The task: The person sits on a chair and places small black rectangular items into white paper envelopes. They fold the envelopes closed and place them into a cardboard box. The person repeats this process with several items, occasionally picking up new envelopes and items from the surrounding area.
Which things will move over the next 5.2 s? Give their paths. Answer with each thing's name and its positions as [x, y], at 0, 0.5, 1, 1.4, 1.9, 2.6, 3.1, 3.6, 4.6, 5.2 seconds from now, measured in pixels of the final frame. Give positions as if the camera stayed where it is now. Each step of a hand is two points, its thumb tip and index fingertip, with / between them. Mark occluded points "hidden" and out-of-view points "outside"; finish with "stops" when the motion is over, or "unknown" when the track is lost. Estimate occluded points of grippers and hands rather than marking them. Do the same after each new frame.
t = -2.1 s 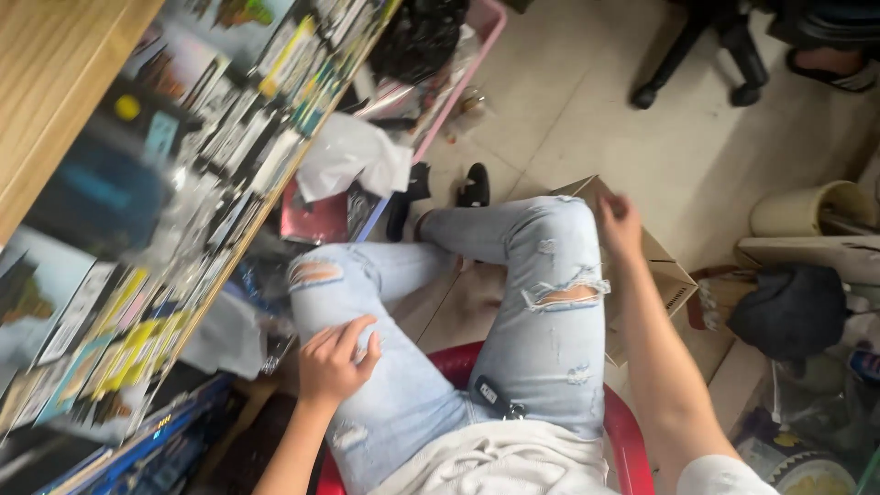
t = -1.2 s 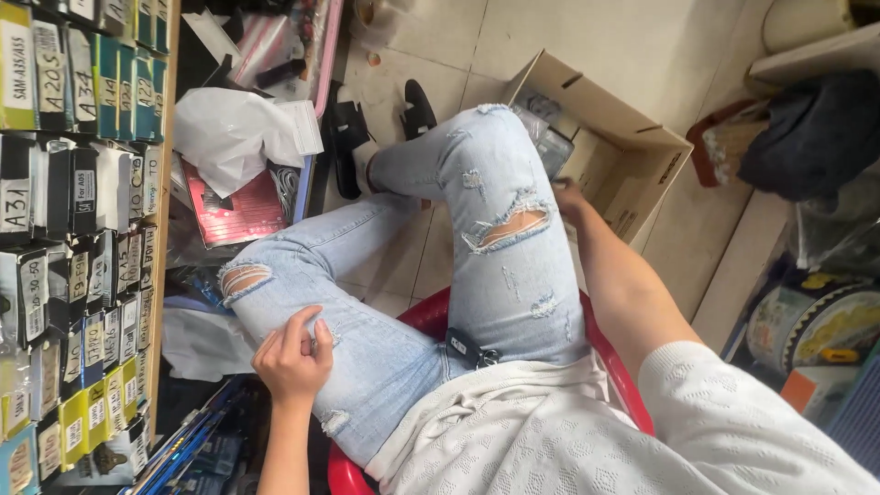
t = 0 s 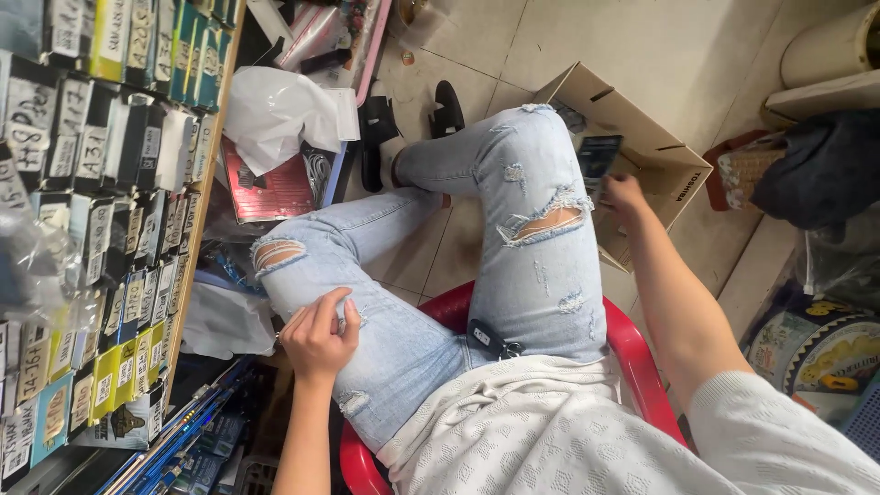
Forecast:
shiny printed screen protector box: [597, 159] [664, 49] [357, 113] [360, 109] [362, 104] [342, 128] [363, 162] [375, 136] [446, 6] [610, 212]
stack of white paper envelopes: hidden hidden hidden hidden hidden hidden hidden [323, 175] [331, 152] [342, 151]
left hand: [349, 298]/[348, 289] [374, 269]/[383, 271] [333, 179]/[349, 167] [342, 176]/[356, 168] [340, 179]/[302, 154] [311, 180]/[345, 157] [322, 177]/[338, 159] [325, 178]/[324, 158] [292, 173]/[291, 168] [304, 179]/[298, 164]
right hand: [602, 173]/[609, 177] [674, 87]/[670, 83] [393, 119]/[393, 121] [397, 122]/[396, 120] [398, 121]/[398, 120] [369, 163]/[365, 139] [351, 184]/[360, 175] [370, 155]/[368, 140] [505, 1]/outside [626, 187]/[646, 178]

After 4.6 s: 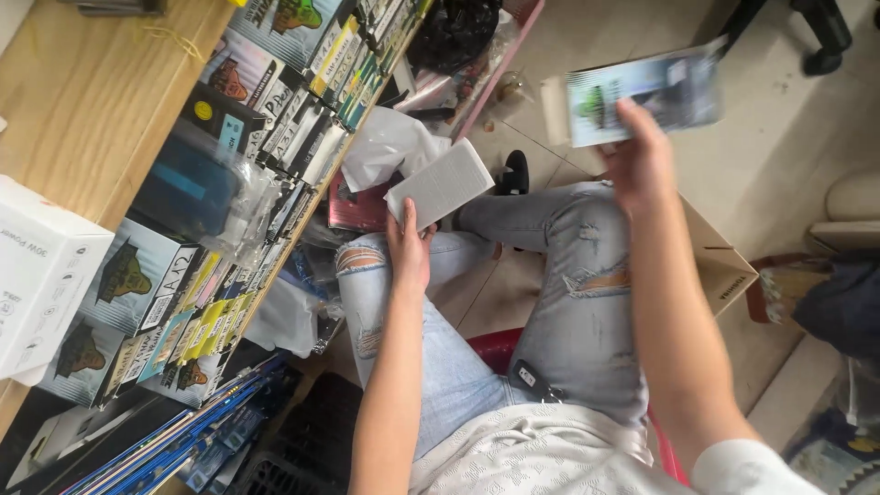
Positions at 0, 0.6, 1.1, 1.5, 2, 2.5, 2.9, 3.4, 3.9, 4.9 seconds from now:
shiny printed screen protector box: [639, 96] [690, 278] [666, 296] [662, 312] [662, 312] [662, 312] [662, 312] hidden hidden hidden
stack of white paper envelopes: [440, 186] [448, 187] [452, 193] [455, 194] [458, 200] [426, 207] [427, 222] [456, 230] [454, 217] [467, 230]
left hand: [408, 195]/[401, 192] [415, 202]/[406, 191] [420, 197]/[410, 191] [424, 198]/[414, 191] [429, 195]/[415, 186] [412, 198]/[425, 201] [420, 199]/[432, 190] [457, 200]/[457, 201] [437, 190]/[434, 199] [481, 217]/[472, 225]
right hand: [623, 101]/[619, 100] [685, 272]/[701, 269] [659, 292]/[682, 287] [677, 276]/[684, 277] [475, 178]/[479, 162] [431, 223]/[439, 208] [442, 193]/[440, 194] [461, 178]/[461, 178] [481, 161]/[480, 155] [479, 158]/[478, 175]

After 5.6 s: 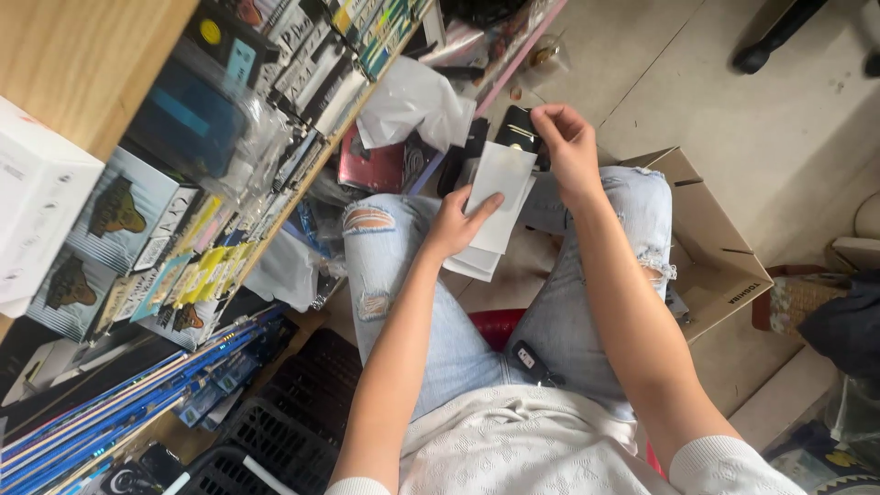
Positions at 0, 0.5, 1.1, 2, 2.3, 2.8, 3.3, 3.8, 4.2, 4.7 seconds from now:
stack of white paper envelopes: [492, 210] [477, 203] [479, 209] [473, 207] [477, 210] [474, 206] [469, 204] [476, 207] [465, 201] [477, 207]
black screen protector with gold logo: [517, 133] [545, 106] [503, 134] [490, 125] [500, 138] [495, 129] [482, 126] [493, 131] [471, 123] [495, 132]
left hand: [506, 191]/[494, 205] [480, 185]/[485, 186] [480, 185]/[485, 194] [476, 175]/[478, 192] [484, 176]/[483, 194] [475, 177]/[477, 192] [466, 176]/[474, 178] [471, 178]/[478, 185] [464, 169]/[468, 184] [480, 175]/[481, 190]
right hand: [528, 114]/[526, 116] [570, 98]/[569, 118] [523, 118]/[526, 102] [491, 141]/[473, 122] [508, 129]/[510, 84] [478, 159]/[459, 153] [482, 163]/[464, 131] [508, 125]/[503, 89] [475, 166]/[457, 151] [518, 119]/[521, 78]

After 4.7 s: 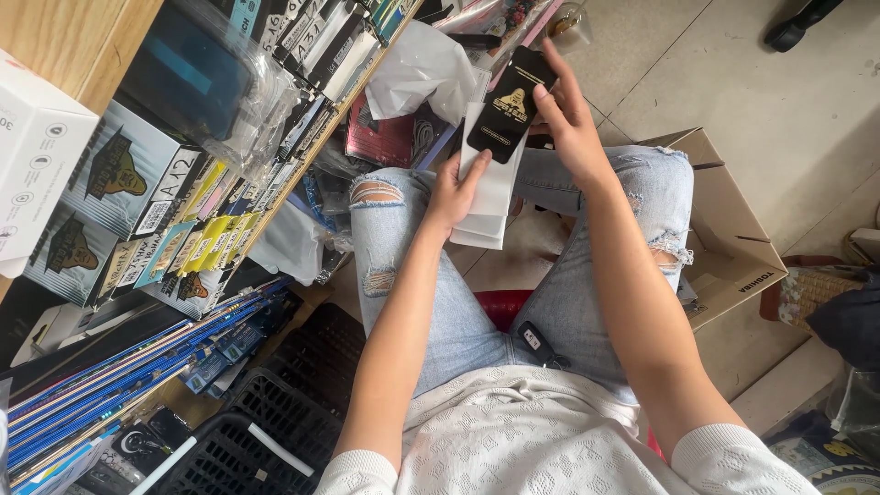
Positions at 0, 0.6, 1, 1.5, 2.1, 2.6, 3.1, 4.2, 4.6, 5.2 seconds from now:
black screen protector with gold logo: [512, 104] [484, 91] [512, 105] [503, 96] [505, 101] [514, 107] [499, 97] [486, 93] [502, 102] [510, 105]
left hand: [493, 150]/[494, 166] [473, 144]/[479, 157] [486, 154]/[495, 153] [479, 151]/[487, 156] [485, 154]/[488, 164] [495, 151]/[495, 167] [482, 144]/[486, 160] [477, 143]/[483, 155] [483, 151]/[489, 150] [485, 155]/[493, 152]
right hand: [537, 90]/[542, 46] [485, 149]/[468, 136] [531, 95]/[544, 44] [489, 153]/[464, 134] [478, 158]/[462, 134] [526, 96]/[537, 47] [492, 133]/[476, 117] [502, 120]/[489, 105] [513, 113]/[518, 61] [520, 105]/[521, 60]

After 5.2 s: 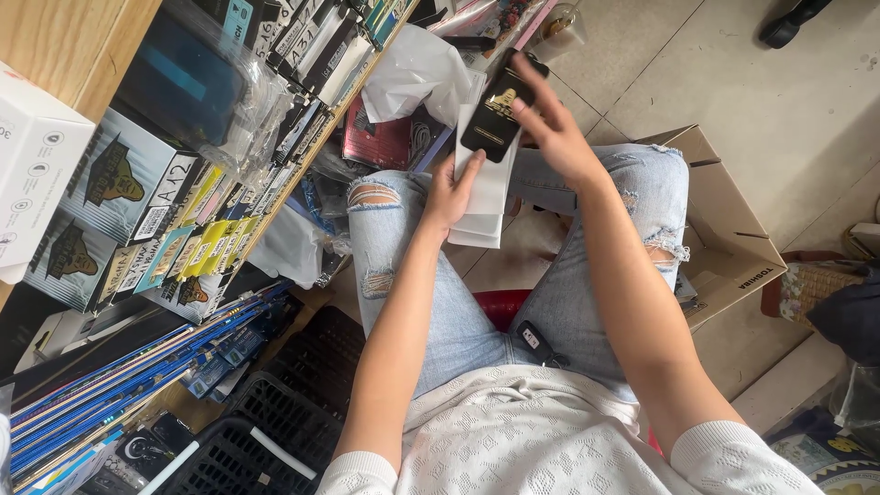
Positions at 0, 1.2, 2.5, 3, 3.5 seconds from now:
black screen protector with gold logo: [505, 106] [509, 103] [507, 125] [560, 66] [514, 95]
left hand: [481, 155]/[489, 153] [490, 156]/[495, 167] [482, 139]/[495, 134] [487, 151]/[494, 156] [472, 147]/[481, 159]
right hand: [514, 105]/[513, 61] [512, 101]/[517, 87] [514, 135]/[517, 135] [557, 74]/[555, 75] [518, 110]/[514, 100]

